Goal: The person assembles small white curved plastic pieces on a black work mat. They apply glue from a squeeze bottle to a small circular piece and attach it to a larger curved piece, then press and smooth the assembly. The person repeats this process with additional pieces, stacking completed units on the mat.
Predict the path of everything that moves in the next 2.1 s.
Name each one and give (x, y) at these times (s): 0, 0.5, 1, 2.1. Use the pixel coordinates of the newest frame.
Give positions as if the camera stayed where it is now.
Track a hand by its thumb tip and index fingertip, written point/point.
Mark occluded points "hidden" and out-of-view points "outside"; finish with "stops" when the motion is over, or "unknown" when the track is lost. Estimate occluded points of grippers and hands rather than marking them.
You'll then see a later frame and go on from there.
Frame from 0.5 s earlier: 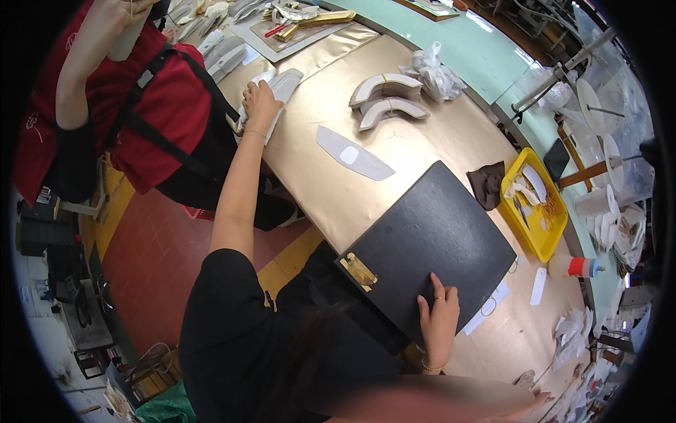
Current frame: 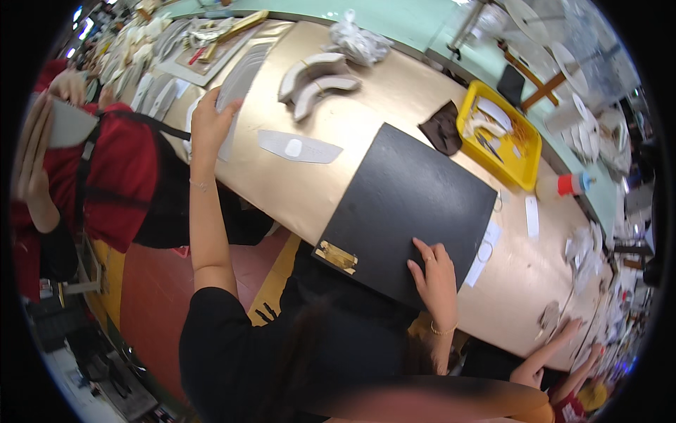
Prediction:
stack of flat light-grey curved pieces: (239, 90) (451, 190) (436, 190) (436, 190)
left hand: (239, 101)/(222, 89) (424, 207)/(448, 164) (387, 201)/(373, 169) (313, 93)/(305, 60)
right hand: (412, 263)/(419, 239) (402, 283)/(410, 260) (406, 271)/(411, 247) (451, 271)/(461, 250)

